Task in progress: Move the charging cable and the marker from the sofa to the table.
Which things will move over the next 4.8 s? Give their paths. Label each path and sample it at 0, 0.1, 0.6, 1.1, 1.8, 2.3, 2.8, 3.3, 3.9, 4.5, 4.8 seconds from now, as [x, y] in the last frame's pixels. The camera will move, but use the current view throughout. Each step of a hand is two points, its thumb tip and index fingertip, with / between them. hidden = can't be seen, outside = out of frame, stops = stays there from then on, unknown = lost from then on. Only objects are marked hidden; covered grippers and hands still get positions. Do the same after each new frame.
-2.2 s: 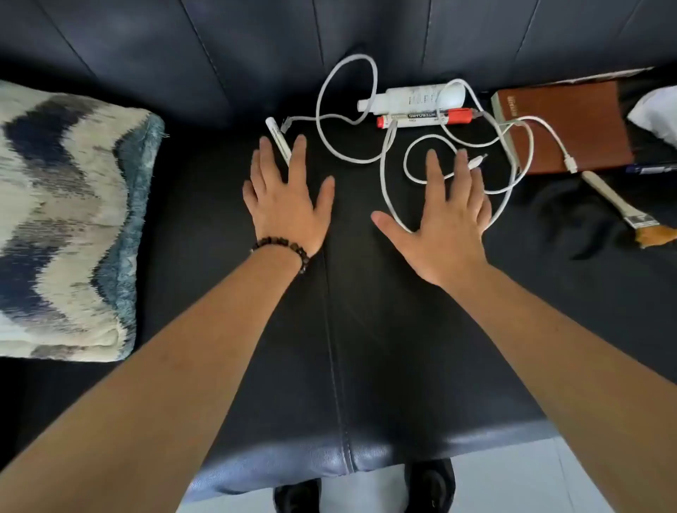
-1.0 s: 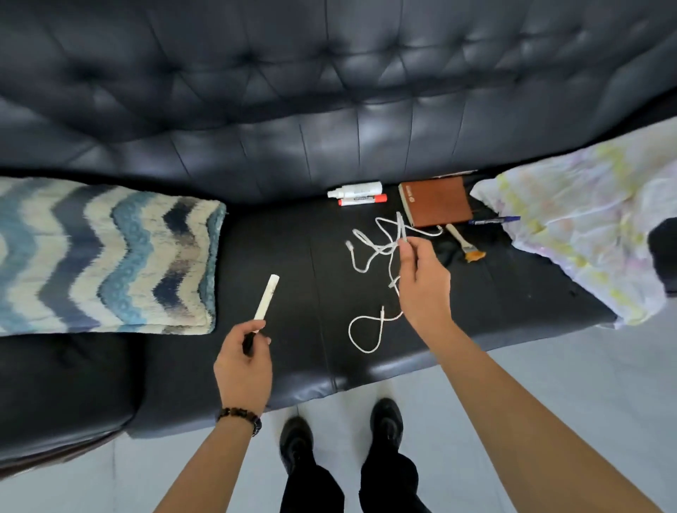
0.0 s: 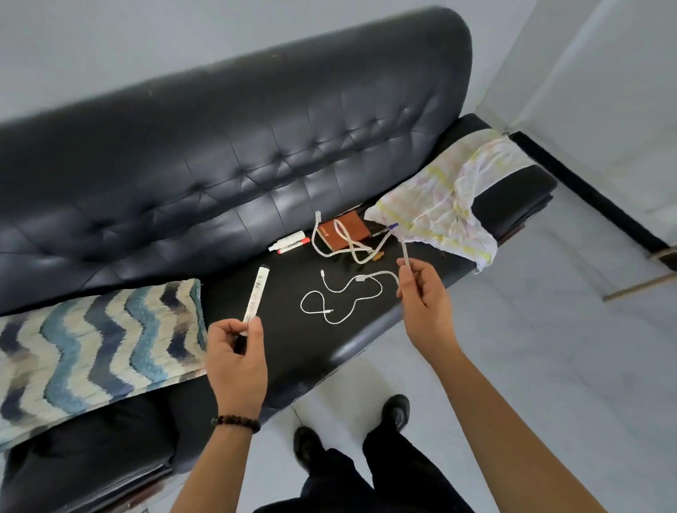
white marker with black cap: [254, 300] [276, 296] [601, 317] outside outside outside outside outside outside outside outside
thick white cable: [360, 249] [391, 263] outside outside outside outside outside outside outside stops
left hand: [255, 318]/[247, 329] [281, 310]/[273, 321] [586, 334]/[574, 337] outside outside outside outside outside outside outside outside
right hand: [406, 266]/[397, 262] [450, 285]/[439, 279] outside outside outside outside outside outside outside outside outside

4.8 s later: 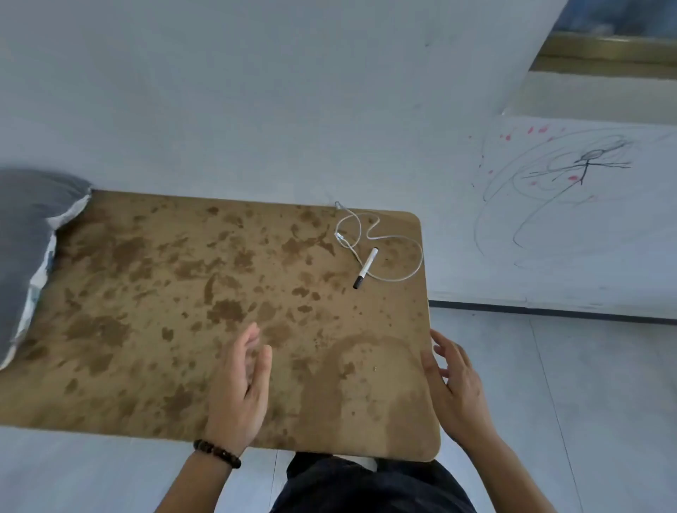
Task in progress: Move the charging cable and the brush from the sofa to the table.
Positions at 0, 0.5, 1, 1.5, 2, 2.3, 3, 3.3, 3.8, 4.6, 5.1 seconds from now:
left hand: [266, 348]/[258, 323] outside unknown
right hand: [429, 351]/[430, 329] [362, 481]/[350, 415] outside unknown

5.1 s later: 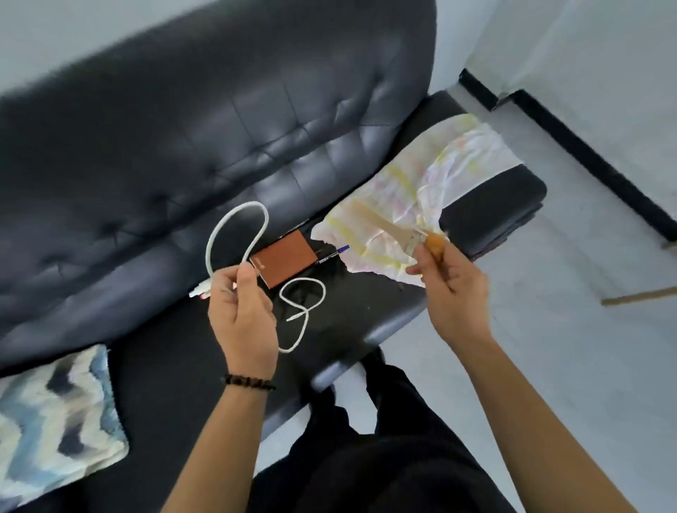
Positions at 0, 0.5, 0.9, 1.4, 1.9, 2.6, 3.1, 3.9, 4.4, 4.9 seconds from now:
thin white charging cable: [252, 259] [629, 297] outside outside outside hidden outside outside outside outside
wooden brush with orange bristles: [402, 235] outside outside outside outside outside outside outside stops
left hand: [246, 266]/[257, 278] [596, 299]/[594, 328] outside outside outside unknown
right hand: [422, 251]/[412, 244] outside outside outside outside outside outside outside outside outside

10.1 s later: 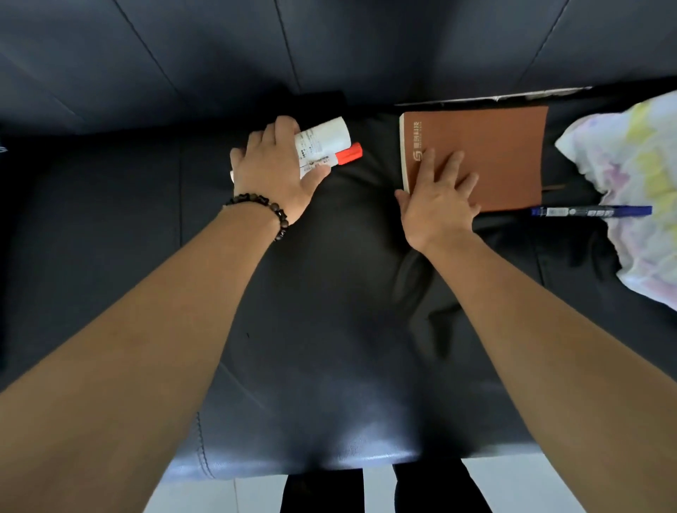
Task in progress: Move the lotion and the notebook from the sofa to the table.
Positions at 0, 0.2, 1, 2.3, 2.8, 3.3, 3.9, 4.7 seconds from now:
white lotion bottle: [309, 145] [315, 165] hidden hidden hidden hidden hidden hidden
white marker with red cap: [325, 162] [349, 145] [309, 187] stops
left hand: [326, 165]/[293, 135] [320, 182]/[292, 157] unknown
right hand: [401, 193]/[434, 150] [413, 223]/[449, 154] unknown

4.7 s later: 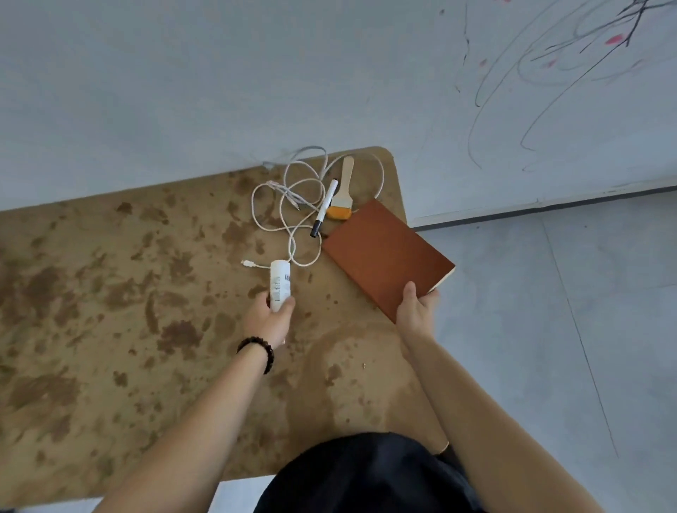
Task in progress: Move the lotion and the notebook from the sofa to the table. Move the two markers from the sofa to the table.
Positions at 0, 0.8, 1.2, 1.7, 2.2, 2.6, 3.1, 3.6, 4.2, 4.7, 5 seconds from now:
white lotion bottle: [279, 288] [305, 262] [305, 262] [305, 262] hidden hidden hidden hidden hidden hidden hidden
brown notebook: [387, 258] [363, 263] [364, 272] [364, 272] hidden hidden hidden hidden hidden hidden hidden
left hand: [291, 298]/[286, 300] [289, 274]/[273, 257] [204, 450]/[199, 394] outside unknown
right hand: [411, 284]/[415, 285] [380, 301]/[384, 316] [402, 411]/[407, 372] outside outside outside outside outside outside outside outside

